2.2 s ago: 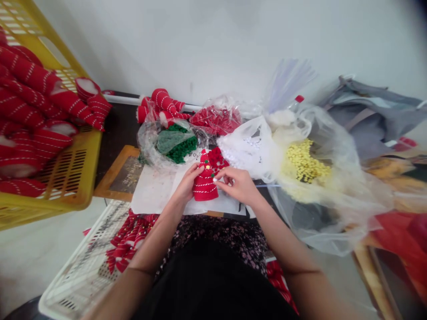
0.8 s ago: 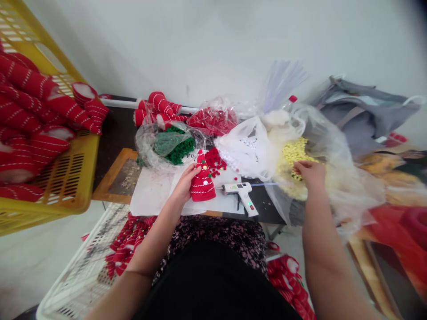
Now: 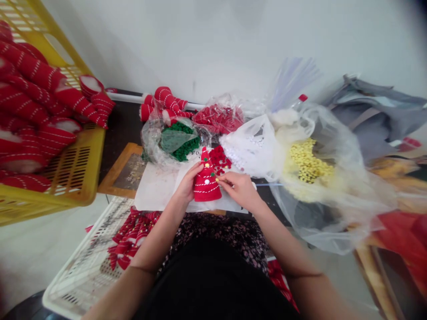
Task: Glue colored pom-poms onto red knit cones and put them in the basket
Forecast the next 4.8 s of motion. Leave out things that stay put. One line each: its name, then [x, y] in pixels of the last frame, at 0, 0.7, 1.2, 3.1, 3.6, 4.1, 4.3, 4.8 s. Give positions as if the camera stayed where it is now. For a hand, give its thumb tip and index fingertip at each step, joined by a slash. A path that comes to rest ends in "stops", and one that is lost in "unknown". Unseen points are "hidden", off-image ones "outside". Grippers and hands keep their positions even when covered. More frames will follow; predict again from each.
red knit cone with pom-poms: [206, 180] [208, 180] [210, 181] [127, 217] hidden hidden hidden hidden
red knit cone with white stitching: hidden hidden hidden hidden hidden hidden [126, 143] [200, 164]
handful of yellow pom-poms: hidden hidden hidden hidden hidden hidden [303, 160] [246, 161]
left hand: [205, 166]/[207, 164] [209, 167]/[206, 166] [215, 167]/[208, 167] [123, 205]/[119, 220] unknown
right hand: [218, 181]/[214, 183] [224, 178]/[214, 174] [214, 186]/[206, 184] [249, 169]/[248, 168] [297, 158]/[293, 160] [287, 158]/[292, 158] [296, 151]/[296, 156] [238, 162]/[238, 163]

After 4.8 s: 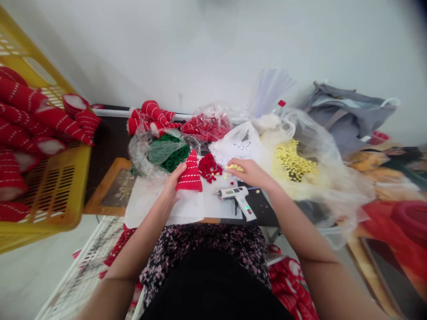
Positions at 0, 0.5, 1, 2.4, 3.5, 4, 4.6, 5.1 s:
red knit cone with white stitching: [191, 174] [188, 174] [188, 175] [190, 180] [197, 182] stops
white hot glue gun: [238, 196] [238, 196] [238, 196] [253, 191] [231, 202] [238, 201] [231, 200] [237, 197]
handful of yellow pom-poms: [235, 167] [221, 178] stops
left hand: [189, 166]/[189, 165] [187, 168]/[186, 162] [188, 168]/[188, 162] [186, 170]/[188, 171] [197, 175]/[195, 167] stops
right hand: [227, 169]/[228, 169] [240, 176]/[237, 179] [250, 192]/[246, 194] [244, 205]/[246, 198] [226, 209]/[227, 212] [232, 208]/[231, 205] [225, 208]/[227, 204] [231, 205]/[230, 206]

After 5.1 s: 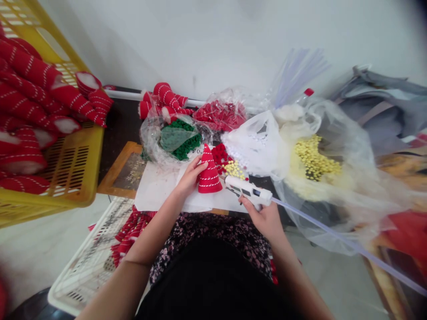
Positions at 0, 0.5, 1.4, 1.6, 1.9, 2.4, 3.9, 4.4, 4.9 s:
white hot glue gun: [250, 191] [248, 190] [240, 200] [240, 201] [250, 198] [244, 189] [252, 191] [251, 184] [245, 181]
left hand: [209, 164]/[208, 157] [209, 164]/[208, 156] [222, 166]/[213, 161] [222, 165]/[212, 161] [218, 161]/[211, 161] [217, 162]/[211, 162] [206, 162]/[205, 161] [208, 166]/[209, 162] [209, 167]/[209, 163]
right hand: [243, 198]/[241, 199] [241, 196]/[243, 206] [236, 205]/[236, 203] [237, 204]/[236, 203] [244, 204]/[243, 200] [237, 195]/[237, 193] [245, 198]/[244, 205] [243, 192]/[240, 197] [237, 190]/[236, 198]

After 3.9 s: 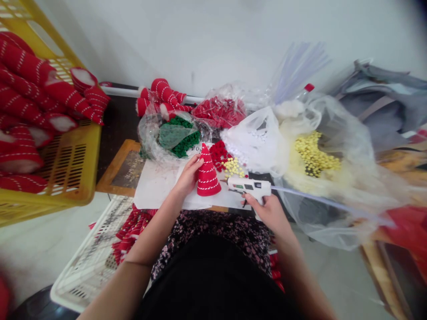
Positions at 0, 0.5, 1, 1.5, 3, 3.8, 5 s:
white hot glue gun: [251, 188] [251, 181] [244, 178] [247, 175] [250, 194] stops
right hand: [244, 195]/[244, 202] [243, 189]/[239, 195] [236, 188]/[235, 195] [239, 183]/[237, 187] [247, 182]/[245, 183] [229, 174]/[228, 174] [226, 168]/[223, 169]

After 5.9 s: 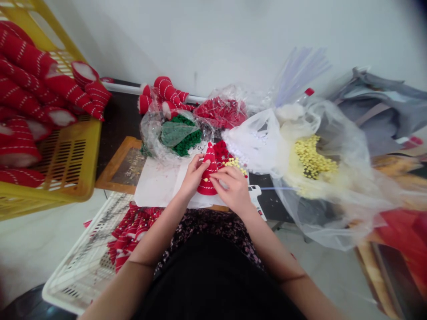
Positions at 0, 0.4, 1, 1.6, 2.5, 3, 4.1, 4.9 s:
red knit cone with white stitching: [208, 173] [207, 173] [205, 173] [203, 173] [196, 174] [194, 174] [202, 175] [204, 176]
yellow pom-pom: [206, 180] [199, 178] [196, 178] [194, 178] [188, 180] [185, 180] [197, 181] [199, 181]
yellow pom-pom: hidden hidden hidden [227, 171] [198, 160] [195, 160] hidden [209, 162]
left hand: [211, 161]/[207, 159] [205, 159]/[205, 158] [202, 157]/[202, 157] [200, 159]/[201, 157] [194, 160]/[193, 158] [191, 159]/[190, 158] [203, 161]/[201, 159] [205, 161]/[202, 159]
right hand: [214, 176]/[209, 178] [220, 174]/[216, 176] [226, 169]/[222, 170] [229, 172]/[227, 174] [225, 161]/[220, 162] [220, 167]/[217, 168] [202, 170]/[198, 172] [215, 158]/[215, 152]

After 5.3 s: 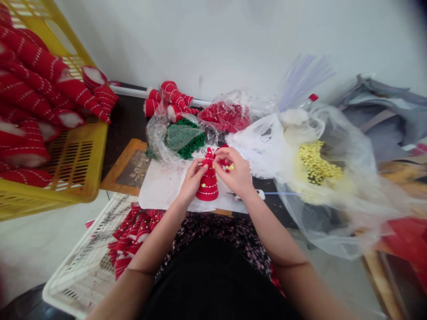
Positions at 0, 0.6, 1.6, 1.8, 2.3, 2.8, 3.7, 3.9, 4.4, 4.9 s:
red knit cone with white stitching: [208, 180] [209, 179] [208, 178] [206, 176] [199, 178] [189, 179] [197, 177] [197, 176] [195, 176] [190, 178]
yellow pom-pom: [204, 185] [205, 186] [204, 183] [200, 180] [192, 183] [182, 183] [190, 181] [190, 181] [187, 181] [181, 182]
yellow pom-pom: hidden hidden [213, 164] [211, 163] [201, 163] [191, 163] [199, 163] [200, 163] [196, 162] [189, 163]
white pom-pom: hidden hidden hidden hidden hidden hidden [228, 153] [202, 174] [198, 180] [190, 181]
left hand: [210, 165]/[207, 162] [212, 165]/[209, 162] [210, 164]/[207, 163] [206, 163]/[204, 162] [198, 163]/[196, 163] [187, 163]/[185, 163] [195, 163]/[195, 162] [195, 163]/[195, 162] [193, 162]/[192, 162] [186, 162]/[187, 162]
right hand: [217, 162]/[214, 155] [218, 160]/[217, 151] [224, 170]/[225, 168] [219, 186]/[217, 188] [220, 163]/[217, 164] [266, 142]/[261, 143] [227, 153]/[226, 151] [202, 177]/[198, 178] [209, 158]/[206, 160] [205, 146]/[201, 148]

